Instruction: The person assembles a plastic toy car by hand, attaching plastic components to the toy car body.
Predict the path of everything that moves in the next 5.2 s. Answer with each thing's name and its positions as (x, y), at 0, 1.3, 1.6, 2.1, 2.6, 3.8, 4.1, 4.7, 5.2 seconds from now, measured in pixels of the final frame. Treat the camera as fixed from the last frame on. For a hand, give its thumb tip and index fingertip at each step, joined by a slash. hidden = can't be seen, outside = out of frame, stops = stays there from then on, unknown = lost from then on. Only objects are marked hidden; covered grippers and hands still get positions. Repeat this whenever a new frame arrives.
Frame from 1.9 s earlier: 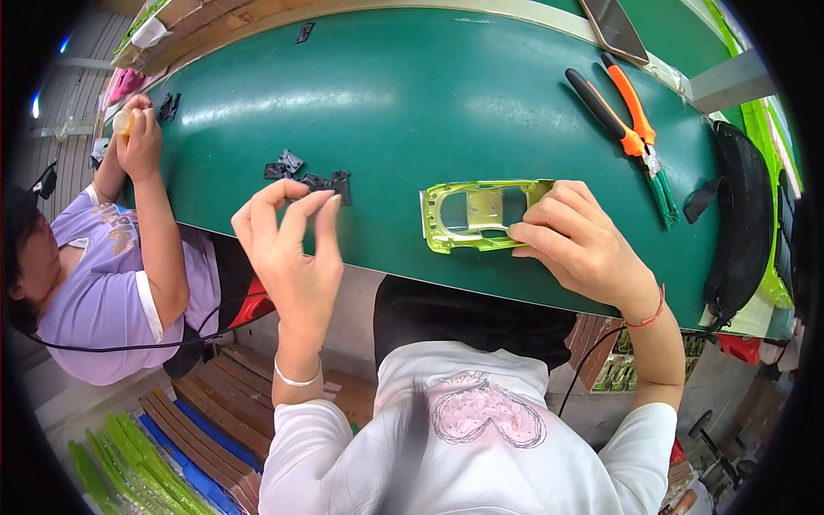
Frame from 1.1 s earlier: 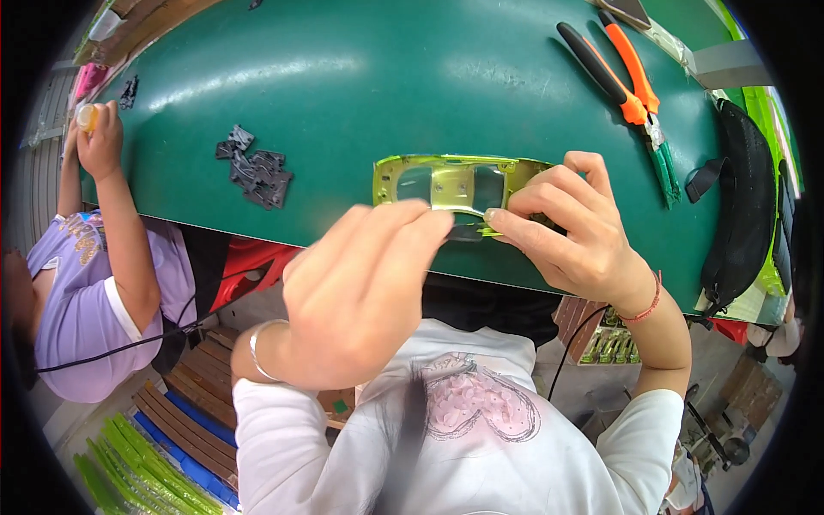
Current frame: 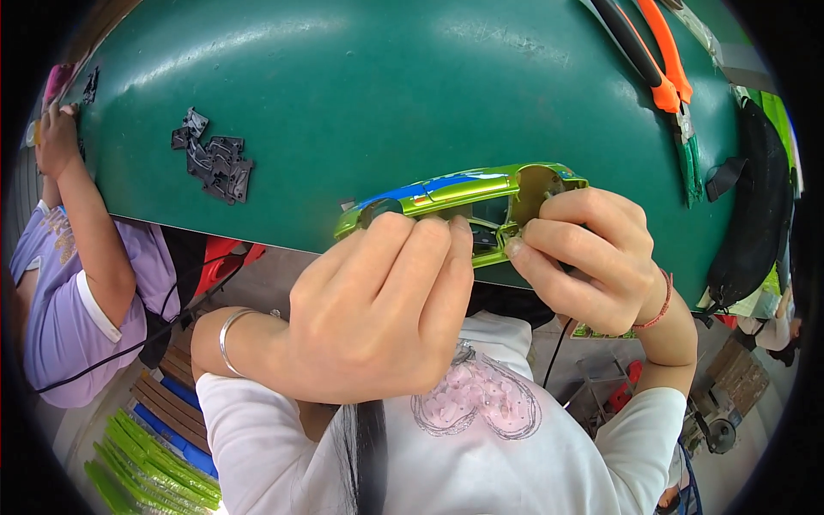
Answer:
green toy car body: (461, 206) (462, 229) (460, 224) (461, 214) (472, 197) (522, 224) (512, 250) (511, 239) (508, 231)
small black plastic door panel: (482, 239) (477, 258) (480, 260) (482, 255) hidden hidden hidden hidden hidden
left hand: (415, 275)/(447, 225) (421, 303)/(447, 260) (414, 279)/(458, 254) (427, 291)/(461, 253) (453, 272)/(472, 242) (516, 210)/(475, 224) (504, 74)/(505, 207) (490, 63)/(509, 181) (490, 272)/(469, 226)
right hand: (530, 273)/(522, 250) (530, 292)/(523, 272) (531, 289)/(520, 263) (523, 281)/(514, 247) (535, 276)/(524, 237) (548, 239)/(540, 231) (583, 210)/(540, 235) (591, 197)/(551, 232) (546, 255)/(538, 245)

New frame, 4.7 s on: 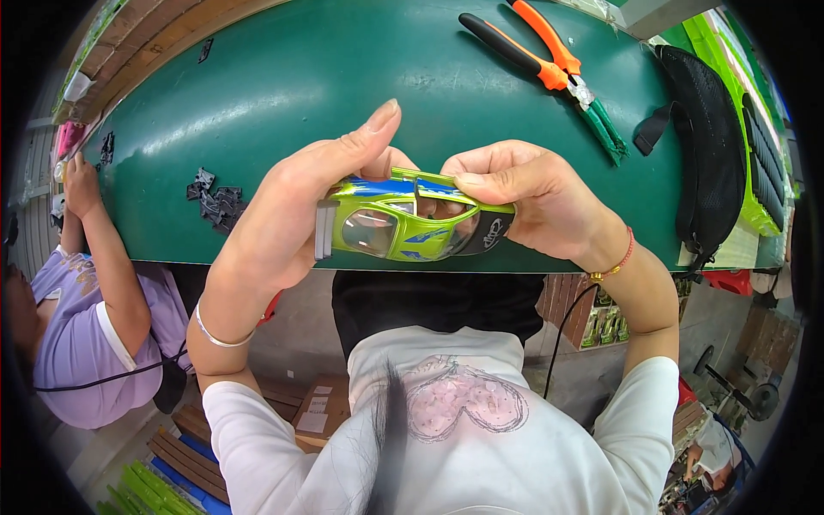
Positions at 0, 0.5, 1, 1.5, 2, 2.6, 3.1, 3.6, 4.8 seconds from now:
green toy car body: (415, 216) (416, 213) (426, 193) (419, 199) (404, 196) (408, 193) (422, 204) (426, 205) (444, 207)
small black plastic door panel: (206, 49) (206, 49) (206, 49) (206, 49) (206, 49) (251, 47) (415, 176) (423, 178) (426, 177)
left hand: (369, 104)/(411, 179) (402, 241)/(389, 217) (404, 246)/(409, 224) (406, 255)/(412, 235) (225, 83)/(217, 79) (240, 62)/(248, 49) (382, 182)/(378, 173) (395, 190)/(386, 186) (398, 183)/(393, 188)
right hand: (464, 168)/(450, 206) (450, 224)/(448, 222) (438, 257)/(432, 233) (457, 261)/(446, 241) (445, 223)/(416, 195) (450, 174)/(443, 159) (449, 171)/(442, 166) (450, 170)/(445, 166) (452, 179)/(451, 169)

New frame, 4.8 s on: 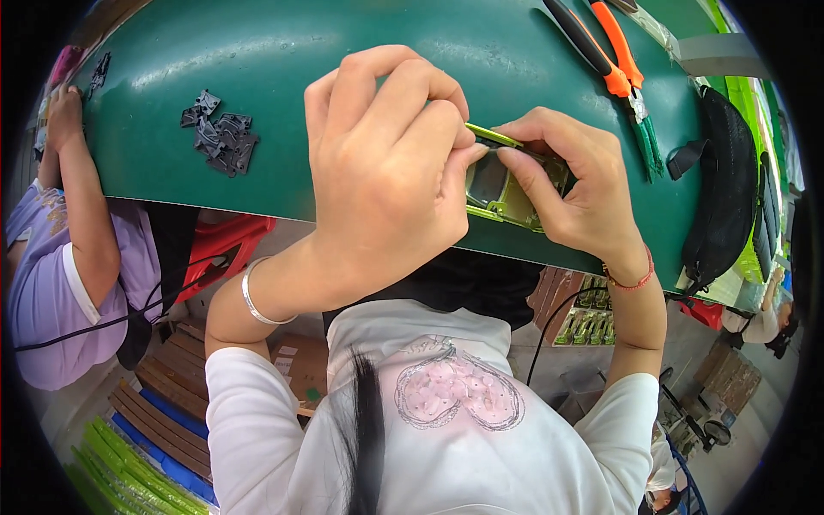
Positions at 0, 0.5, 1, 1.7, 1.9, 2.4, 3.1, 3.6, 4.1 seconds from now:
green toy car body: (496, 180) (497, 194) (476, 180) (502, 279) (489, 309) (627, 142) (466, 319) (659, 198) (594, 164)
small black plastic door panel: (489, 144) (492, 148) (494, 151) (508, 170) (504, 198) (541, 155) (495, 223) (554, 194) (519, 138)
left hand: (448, 144)/(450, 147) (467, 132)/(516, 107) (443, 142)/(467, 94) (464, 179)/(464, 154) (471, 200)/(478, 177) (504, 115)/(506, 163) (459, 215)/(476, 195) (516, 169)/(510, 189) (546, 180)/(547, 73)
right hand: (507, 153)/(509, 142) (508, 162)/(514, 151) (497, 158)/(519, 151) (504, 201)/(518, 201) (496, 229)/(509, 223) (559, 135)/(547, 219) (475, 239)/(504, 228) (557, 215)/(526, 255) (518, 164)/(474, 177)

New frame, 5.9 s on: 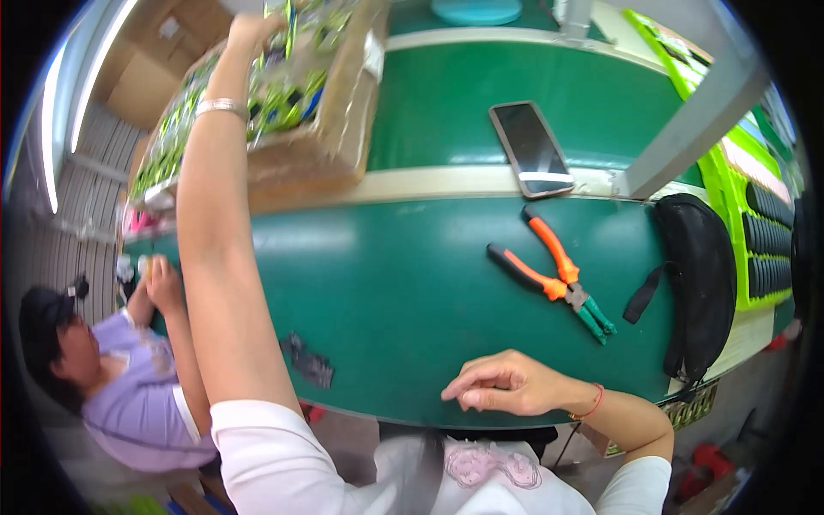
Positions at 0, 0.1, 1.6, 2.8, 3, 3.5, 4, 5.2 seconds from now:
green toy car body: (281, 28) hidden (447, 364) (441, 373) (439, 372) (441, 374) (443, 378) (456, 364)
left hand: (283, 28)/(268, 36) outside (333, 370)/(337, 365) (421, 405)/(439, 380) (420, 405)/(438, 382) (420, 403)/(439, 387) (424, 416)/(441, 393) (440, 391)/(440, 377)
right hand: (465, 404)/(444, 402) (479, 387)/(461, 380) (488, 384)/(481, 379) (479, 403)/(478, 393) (479, 403)/(477, 392) (482, 408)/(481, 395) (483, 414)/(482, 399) (479, 400)/(473, 379)

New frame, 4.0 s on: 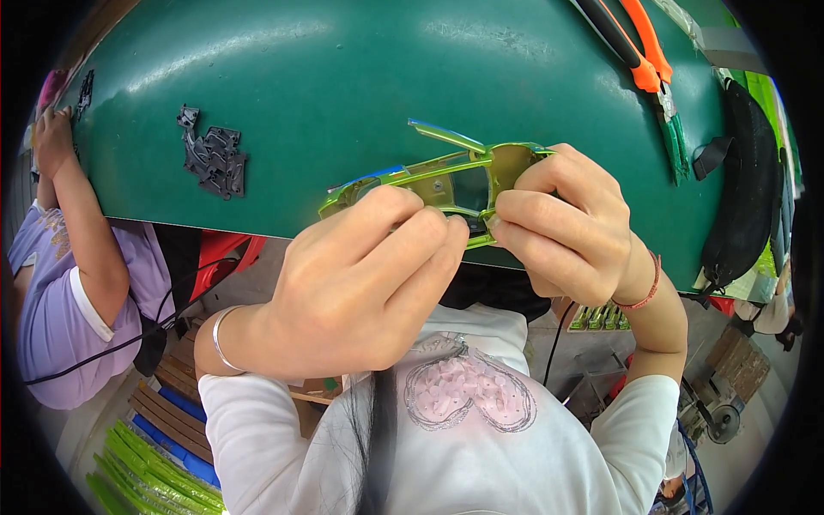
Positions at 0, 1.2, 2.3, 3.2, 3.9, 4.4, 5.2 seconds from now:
green toy car body: (440, 189) (465, 163) (489, 167) (462, 166) (459, 162) (451, 154) (453, 159)
small black plastic door panel: (472, 225) (465, 199) hidden hidden hidden hidden hidden
bunch of black plastic parts: (85, 91) (85, 91) (85, 91) (85, 91) (142, 45) outside (241, 3)
left hand: (409, 269)/(446, 220) (433, 216)/(436, 186) outside/(489, 69) (144, 40)/(119, 46) (135, 26)/(125, 29) outside outside
right hand: (515, 261)/(521, 231) (504, 234)/(500, 193) (561, 185)/(545, 186) (491, 210)/(489, 103) (488, 210)/(478, 102) (489, 208)/(489, 94) (512, 168)/(497, 100)

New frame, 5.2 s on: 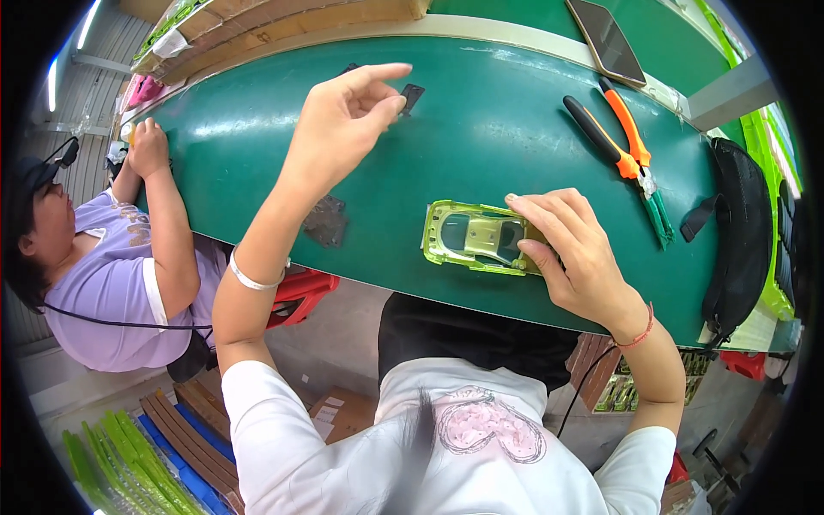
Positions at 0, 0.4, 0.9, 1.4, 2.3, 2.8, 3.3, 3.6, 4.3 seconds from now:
green toy car body: (487, 239) (483, 239) (496, 241) (518, 244) (528, 256) (532, 252) (529, 263) (520, 258) (523, 261)
small black plastic door panel: (411, 98) (418, 160) (471, 176) (514, 220) (525, 228) (532, 223) (543, 237) (520, 232) (531, 235)
left hand: (397, 102)/(407, 83) (410, 157)/(428, 146) (453, 183)/(467, 169) (490, 225)/(495, 217) (497, 229)/(499, 234) (507, 217)/(510, 210) (513, 221)/(539, 213) (492, 223)/(511, 215) (505, 233)/(514, 221)
right hand: (528, 247)/(514, 200) (528, 246)/(514, 204) (532, 229)/(525, 210) (543, 218)/(529, 210) (538, 240)/(535, 226) (541, 234)/(543, 223) (541, 245)/(542, 233) (539, 242)/(540, 233) (539, 250)/(544, 241)

